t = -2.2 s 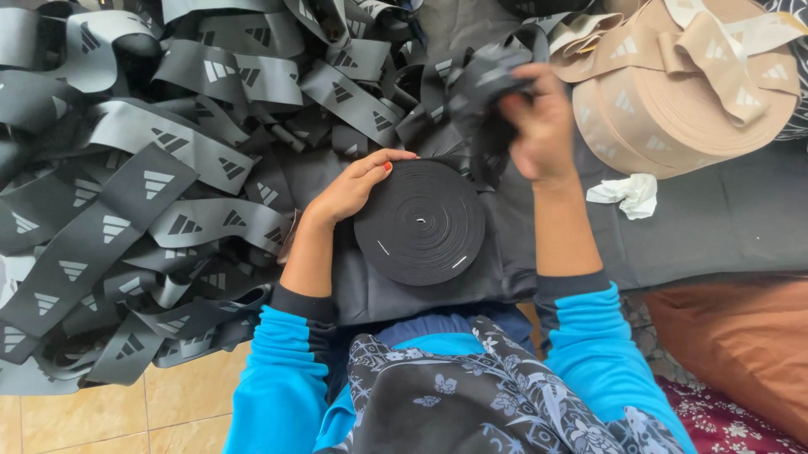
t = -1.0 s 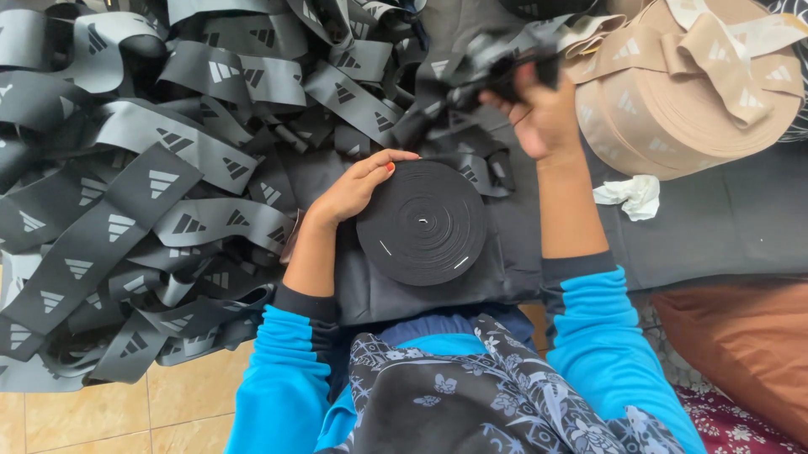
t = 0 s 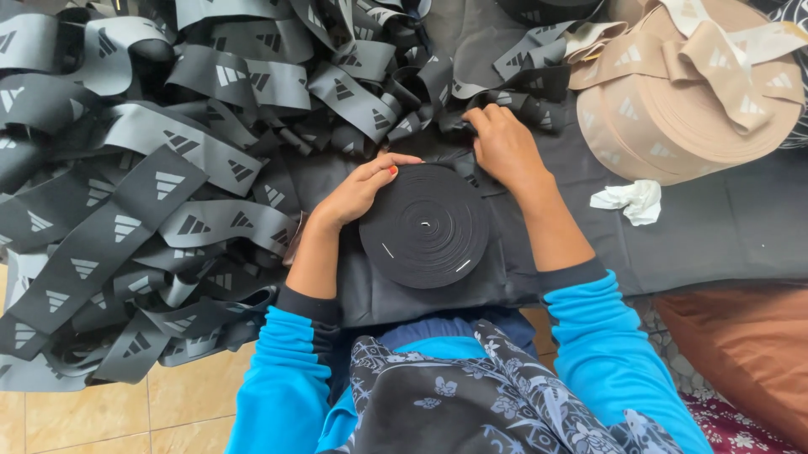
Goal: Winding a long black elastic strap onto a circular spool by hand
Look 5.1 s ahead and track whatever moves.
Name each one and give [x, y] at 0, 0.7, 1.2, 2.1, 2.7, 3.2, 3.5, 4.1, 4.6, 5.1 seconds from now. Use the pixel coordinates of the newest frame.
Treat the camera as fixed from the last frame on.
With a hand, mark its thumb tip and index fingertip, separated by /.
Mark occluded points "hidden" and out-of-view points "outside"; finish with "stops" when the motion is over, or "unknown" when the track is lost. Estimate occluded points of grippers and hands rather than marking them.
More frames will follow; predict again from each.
loose black logo elastic strap: [502, 111] [543, 118] [518, 132] stops
left hand: [392, 173]/[417, 162] [392, 172]/[417, 160] [392, 172]/[418, 160] [392, 167]/[414, 159] [392, 169]/[405, 138] [390, 167]/[413, 161] stops
right hand: [471, 144]/[467, 116] [568, 150]/[614, 113] [487, 164]/[487, 153] [405, 201]/[424, 143] [385, 211]/[401, 155] [411, 236]/[433, 191] [415, 246]/[409, 193] [402, 236]/[420, 184] [409, 258]/[399, 208] [389, 234]/[398, 177]

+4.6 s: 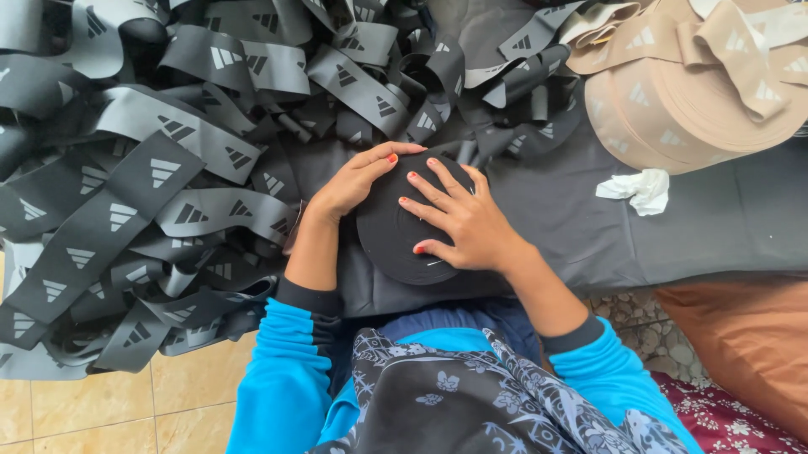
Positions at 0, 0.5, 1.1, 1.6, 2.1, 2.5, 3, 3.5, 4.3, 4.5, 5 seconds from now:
loose black logo elastic strap: [533, 113] [533, 113] [533, 113] [495, 113] [493, 130] [493, 150] [515, 132] [515, 122] [541, 108] [528, 133] [524, 117]
right hand: [413, 252]/[402, 201] [392, 227]/[401, 169] [403, 241]/[403, 183] [436, 134]/[445, 99] [484, 153]/[492, 150] [467, 142]/[464, 159] [532, 147]/[530, 146] [527, 127]/[512, 122] [583, 106]/[591, 112] [560, 147]/[554, 148] [490, 132]/[506, 92]

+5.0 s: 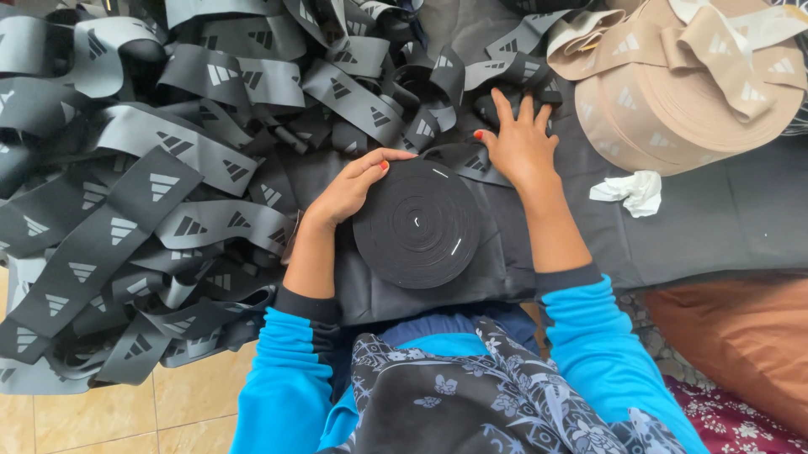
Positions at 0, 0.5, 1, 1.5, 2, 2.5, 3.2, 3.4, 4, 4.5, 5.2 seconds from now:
loose black logo elastic strap: [515, 120] [484, 80] [494, 116] [508, 109] [472, 113] stops
right hand: [484, 135]/[498, 96] [533, 75]/[513, 61] [520, 111]/[538, 94] [549, 104]/[550, 82] [558, 112]/[577, 68] [396, 194]/[418, 136] [390, 246]/[408, 190] [400, 252]/[400, 192] [393, 220]/[405, 163] [368, 243]/[383, 178] [396, 228]/[405, 177]

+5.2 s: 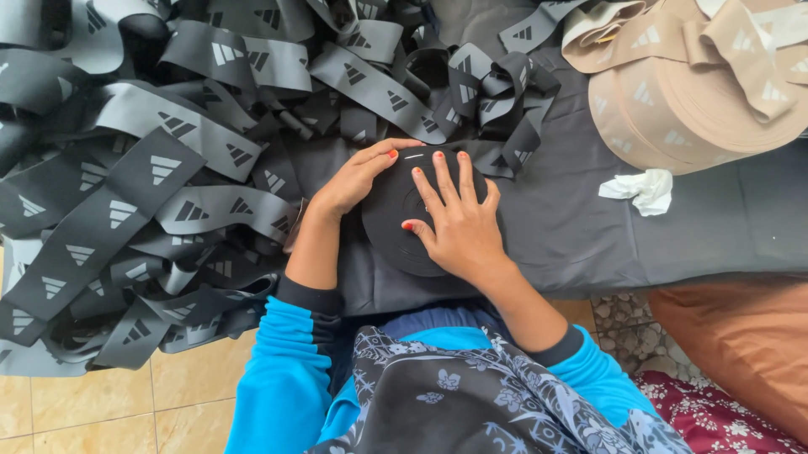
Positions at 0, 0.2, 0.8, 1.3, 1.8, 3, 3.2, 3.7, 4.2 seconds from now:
loose black logo elastic strap: [505, 101] [505, 101] [505, 101] [505, 101] [505, 101] [505, 101] [505, 101] [512, 95] [603, 110]
right hand: [404, 222]/[415, 169] [409, 236]/[403, 180] [409, 214]/[429, 159] [408, 248]/[404, 187] [399, 224]/[406, 165] [489, 165]/[495, 138] [514, 145]/[521, 123] [567, 90]/[559, 70] [690, 79]/[661, 34]

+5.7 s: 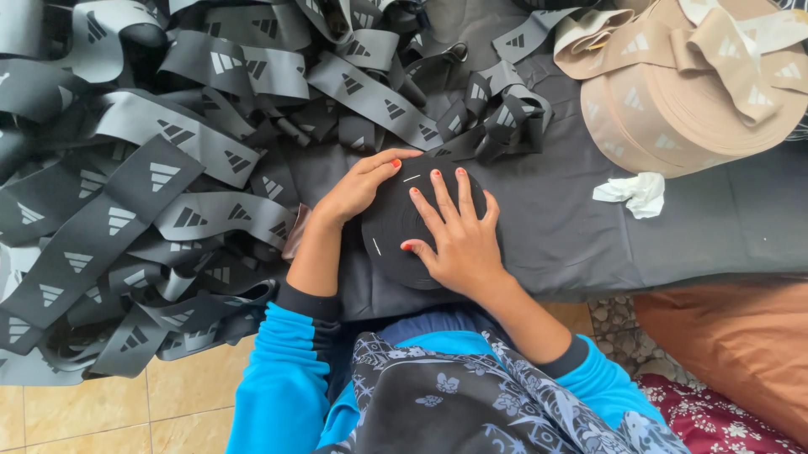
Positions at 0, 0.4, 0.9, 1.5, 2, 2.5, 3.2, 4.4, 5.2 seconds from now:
loose black logo elastic strap: [502, 113] [502, 113] [502, 113] [502, 113] [502, 113] [502, 113] [502, 113] [484, 108] [528, 82]
right hand: [402, 244]/[412, 190] [418, 246]/[409, 185] [443, 174]/[455, 132] [510, 158]/[529, 121] [486, 205]/[497, 170] [470, 227]/[486, 192] [469, 197]/[479, 143] [522, 110]/[521, 103] [582, 94]/[606, 53]

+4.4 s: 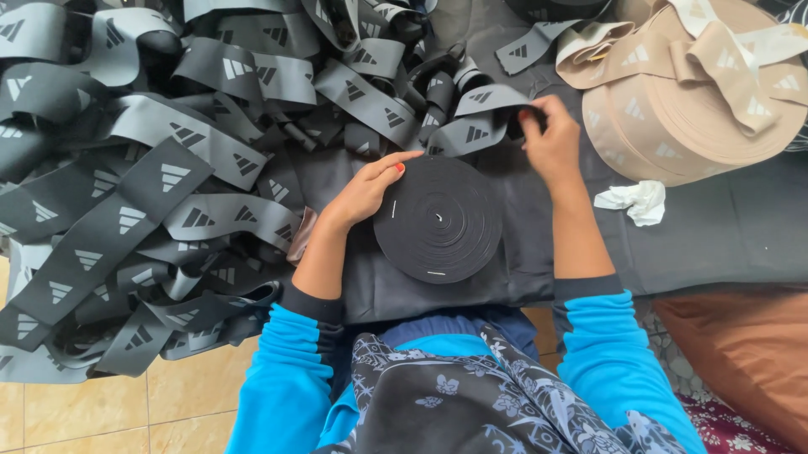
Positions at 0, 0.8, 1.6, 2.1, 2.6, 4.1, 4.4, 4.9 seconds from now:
loose black logo elastic strap: [490, 113] [533, 89] [524, 103] [529, 68] [506, 87] [477, 102] [508, 100] [492, 113]
right hand: [527, 118]/[526, 110] [585, 102]/[609, 62] [515, 115]/[496, 87] [587, 39]/[582, 15] [570, 75]/[567, 68] [484, 116]/[459, 106] [501, 127]/[504, 104] [520, 128]/[512, 94]

